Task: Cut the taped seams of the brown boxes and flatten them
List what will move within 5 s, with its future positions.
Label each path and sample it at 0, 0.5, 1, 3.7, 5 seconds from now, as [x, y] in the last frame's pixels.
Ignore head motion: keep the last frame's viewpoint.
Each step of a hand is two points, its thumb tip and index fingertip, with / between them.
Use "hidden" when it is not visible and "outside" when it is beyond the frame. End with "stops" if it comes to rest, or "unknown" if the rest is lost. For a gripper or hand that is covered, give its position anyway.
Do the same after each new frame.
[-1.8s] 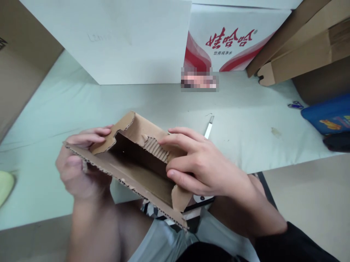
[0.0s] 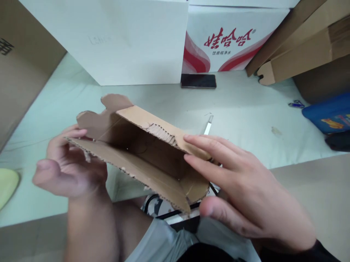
small brown cardboard box: [143, 153] [150, 141] [153, 144] [166, 117] [190, 135]
white utility knife: [208, 126] hidden hidden hidden [247, 140]
left hand: [37, 159]/[83, 136] [47, 157]/[84, 134] [89, 153]/[96, 145] [140, 144]/[135, 126] [196, 185]/[195, 160]
right hand: [190, 216]/[182, 161] [203, 140]/[187, 126] [180, 142]/[187, 124] [183, 134]/[184, 111] [215, 131]/[210, 119]

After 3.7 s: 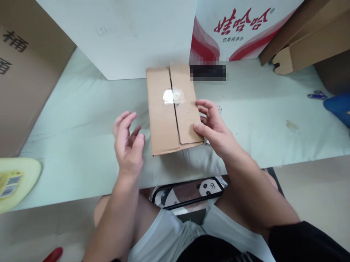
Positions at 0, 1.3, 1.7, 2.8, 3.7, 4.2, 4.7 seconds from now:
small brown cardboard box: [173, 109] [197, 126] [192, 125] stops
white utility knife: hidden [262, 131] [230, 140] [222, 138] [233, 142] [228, 140] [226, 142]
left hand: [148, 136]/[142, 118] [204, 177]/[203, 152] stops
right hand: [190, 126]/[192, 103] [227, 120]/[220, 109] [208, 130]/[212, 125] [205, 131]/[208, 126] [213, 133]/[215, 129] [210, 133]/[212, 128] [208, 134]/[210, 130]

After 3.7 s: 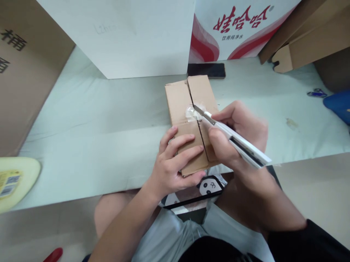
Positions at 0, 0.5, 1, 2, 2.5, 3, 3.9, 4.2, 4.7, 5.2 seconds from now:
white utility knife: [234, 138] [229, 136] [227, 138] [240, 143] [234, 140] [240, 146] [248, 152] [249, 152] [244, 151] [228, 130]
left hand: [205, 173]/[201, 149] [205, 172]/[201, 149] [205, 172]/[201, 149] [205, 172]/[201, 148] [204, 172]/[200, 148] [204, 172]/[200, 148] [203, 173]/[200, 148] [204, 172]/[200, 148] [204, 173]/[199, 149] [175, 153]/[177, 138]
right hand: [213, 130]/[215, 125] [210, 130]/[212, 125] [208, 131]/[210, 127] [215, 132]/[216, 129] [211, 132]/[209, 129] [213, 135]/[215, 135] [219, 138]/[221, 140] [222, 139]/[225, 141] [215, 138]/[219, 138] [205, 120]/[205, 117]

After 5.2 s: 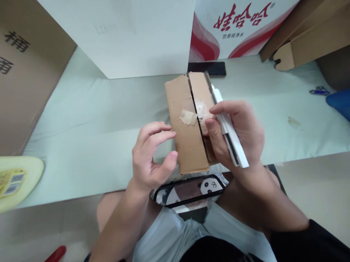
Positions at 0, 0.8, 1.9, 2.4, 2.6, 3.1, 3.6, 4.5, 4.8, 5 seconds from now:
small brown cardboard box: [191, 122] [199, 122] [199, 121] [197, 121] [199, 121] [197, 120] [198, 120] [191, 119] stops
white utility knife: [228, 127] [233, 126] [220, 125] [220, 126] [220, 125] [222, 126] [227, 125] [220, 121] [217, 122] [217, 121]
left hand: [175, 151]/[176, 136] [194, 121]/[188, 118] [191, 105]/[192, 109] [192, 114]/[192, 118] [198, 127]/[193, 116] [193, 129]/[194, 116] [196, 128]/[195, 107] [181, 132]/[190, 112] [182, 133]/[192, 114] [184, 134]/[193, 117]
right hand: [205, 118]/[205, 115] [210, 116]/[214, 115] [199, 130]/[207, 121] [200, 129]/[207, 121] [199, 130]/[206, 121] [205, 125]/[209, 120] [210, 122]/[213, 119] [208, 126]/[204, 117] [204, 125]/[203, 120] [204, 125]/[203, 119]

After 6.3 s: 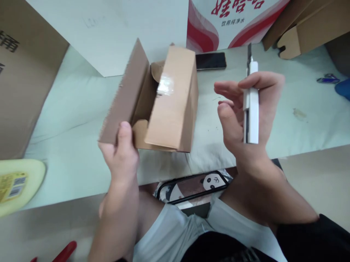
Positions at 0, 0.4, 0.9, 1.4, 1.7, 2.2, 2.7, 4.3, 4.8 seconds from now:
small brown cardboard box: [156, 102] [162, 105] [174, 107] [169, 107] [167, 113] [175, 119] [176, 99] [156, 132] [153, 132]
white utility knife: [252, 100] [232, 102] [233, 103] [223, 106] [226, 99] stops
left hand: [129, 122]/[119, 111] [127, 119]/[130, 114] [137, 125]/[126, 111] [142, 125]/[118, 109] [126, 141]/[111, 108] [127, 138]/[104, 105] [132, 121]/[108, 112] unknown
right hand: [220, 106]/[233, 93] [207, 109]/[220, 94] [213, 107]/[221, 93] [215, 118]/[215, 103] [211, 117]/[209, 111] [209, 106]/[207, 108] [208, 120]/[195, 99] [211, 129]/[195, 120] [210, 130]/[193, 120]

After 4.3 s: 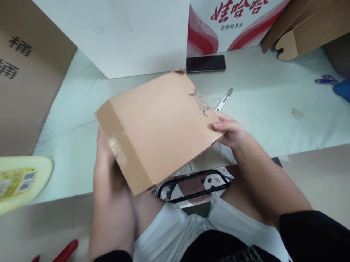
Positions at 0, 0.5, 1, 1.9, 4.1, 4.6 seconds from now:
small brown cardboard box: [159, 130] [155, 130] [148, 116] [160, 122] outside outside
flattened brown cardboard box with tabs: [312, 31] [312, 31] [312, 31] [312, 31] [312, 31] outside
right hand: [210, 127]/[196, 119] [209, 127]/[193, 119] [202, 117]/[199, 108] [201, 120]/[204, 110] [325, 35]/[329, 30] [326, 19]/outside

